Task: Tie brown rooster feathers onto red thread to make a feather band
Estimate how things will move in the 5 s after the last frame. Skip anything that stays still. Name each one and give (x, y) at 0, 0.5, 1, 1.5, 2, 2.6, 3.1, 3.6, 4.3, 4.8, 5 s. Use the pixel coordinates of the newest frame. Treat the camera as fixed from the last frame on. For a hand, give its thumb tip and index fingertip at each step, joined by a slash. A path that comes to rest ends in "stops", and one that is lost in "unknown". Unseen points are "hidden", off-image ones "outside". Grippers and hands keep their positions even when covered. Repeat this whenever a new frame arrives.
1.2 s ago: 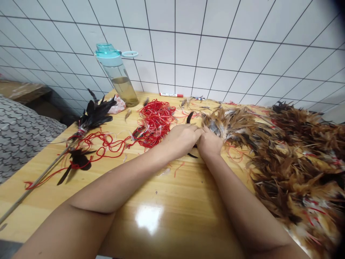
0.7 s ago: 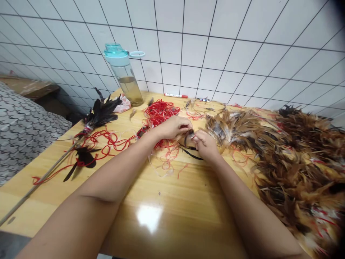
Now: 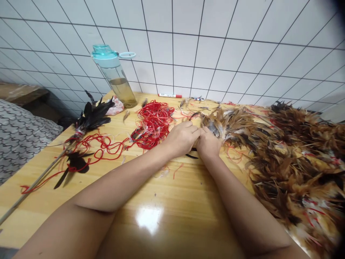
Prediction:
brown feather bundle tied with red thread: (197, 124) (180, 132) (196, 120) (199, 119) (198, 120) (196, 119) (197, 120) (198, 120) stops
left hand: (197, 136)/(196, 138) (186, 135)/(185, 135) (192, 127)/(194, 127) (195, 131)/(191, 132) (197, 126)/(193, 128) (191, 132)/(197, 129) (192, 133)/(197, 131) (191, 134)/(198, 131) (196, 129)/(197, 127) (195, 130)/(197, 131) (196, 131)/(197, 131)
right hand: (200, 135)/(196, 137) (187, 136)/(191, 144) (193, 132)/(198, 136) (192, 132)/(195, 134) (191, 133)/(196, 138) (190, 133)/(196, 138) (188, 133)/(191, 133) (187, 132)/(191, 132) (195, 127)/(196, 136) stops

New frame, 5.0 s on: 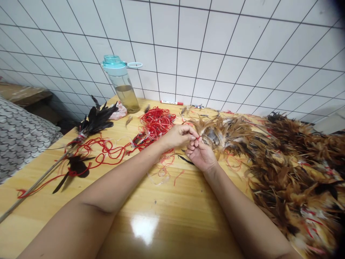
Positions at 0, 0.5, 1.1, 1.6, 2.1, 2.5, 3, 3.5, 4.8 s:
left hand: (197, 139)/(198, 138) (197, 135)/(197, 132) (196, 138)/(195, 136) (191, 134)/(192, 133) (193, 137)/(192, 135) (194, 139)/(194, 138) (193, 142)/(193, 140) (192, 138)/(195, 137) (192, 136)/(194, 136)
right hand: (197, 134)/(198, 144) (195, 135)/(197, 145) (194, 137)/(198, 144) (193, 134)/(194, 139) (188, 140)/(194, 143) stops

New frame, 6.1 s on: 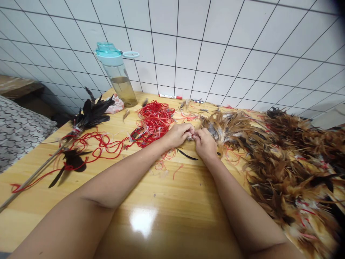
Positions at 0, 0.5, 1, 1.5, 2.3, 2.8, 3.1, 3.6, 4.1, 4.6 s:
brown feather bundle tied with red thread: (194, 135) (193, 135) (193, 133) (193, 134) (193, 134) (192, 133) (192, 133) (195, 132) (196, 121) (192, 124)
left hand: (189, 133)/(192, 135) (189, 135)/(191, 136) (185, 134)/(190, 133) (184, 134)/(189, 134) (186, 134)/(190, 137) (185, 135)/(188, 137) (183, 135)/(188, 137) (192, 140)/(189, 138) (190, 131)/(188, 130) (195, 134)/(194, 128)
right hand: (195, 135)/(193, 136) (194, 136)/(194, 136) (200, 138)/(195, 136) (193, 143)/(196, 142) (197, 141)/(194, 141) (195, 141)/(194, 141) (196, 141)/(194, 141) (198, 142)/(197, 142) (201, 136)/(200, 137) (194, 135)/(192, 138)

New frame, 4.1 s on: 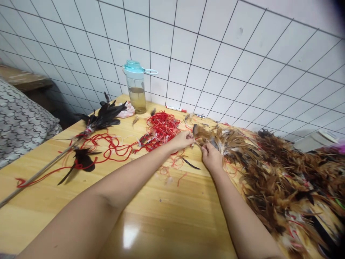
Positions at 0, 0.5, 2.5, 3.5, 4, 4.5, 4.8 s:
brown feather bundle tied with red thread: (201, 134) (198, 136) (264, 185) (268, 190) (264, 190) (251, 189) (248, 191)
left hand: (195, 142)/(193, 141) (201, 145)/(200, 140) outside/(324, 257) (282, 213)/(278, 210) (273, 208)/(267, 217) (253, 200)/(246, 201) (236, 191)/(232, 185)
right hand: (203, 148)/(202, 149) (198, 146)/(196, 148) (254, 228)/(241, 222) (289, 246)/(281, 243) (299, 251)/(297, 243) (308, 253)/(313, 247) outside

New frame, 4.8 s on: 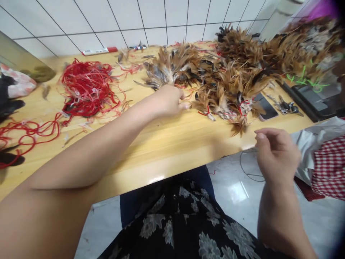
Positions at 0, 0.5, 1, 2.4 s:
left hand: (186, 106)/(184, 103) (167, 128)/(168, 121) (139, 140)/(144, 135) (115, 92)/(111, 96)
right hand: (258, 136)/(254, 134) (200, 166)/(198, 161) unknown

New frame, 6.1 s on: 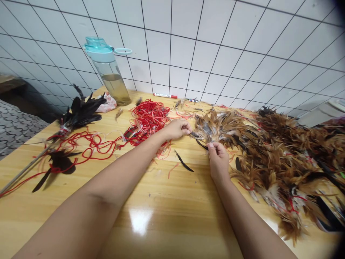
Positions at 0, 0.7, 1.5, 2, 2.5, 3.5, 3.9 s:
left hand: (189, 133)/(191, 133) (204, 138)/(204, 140) (200, 128)/(203, 126) (197, 139)/(198, 139) (199, 136)/(200, 138) (202, 131)/(203, 132) (207, 143)/(204, 146)

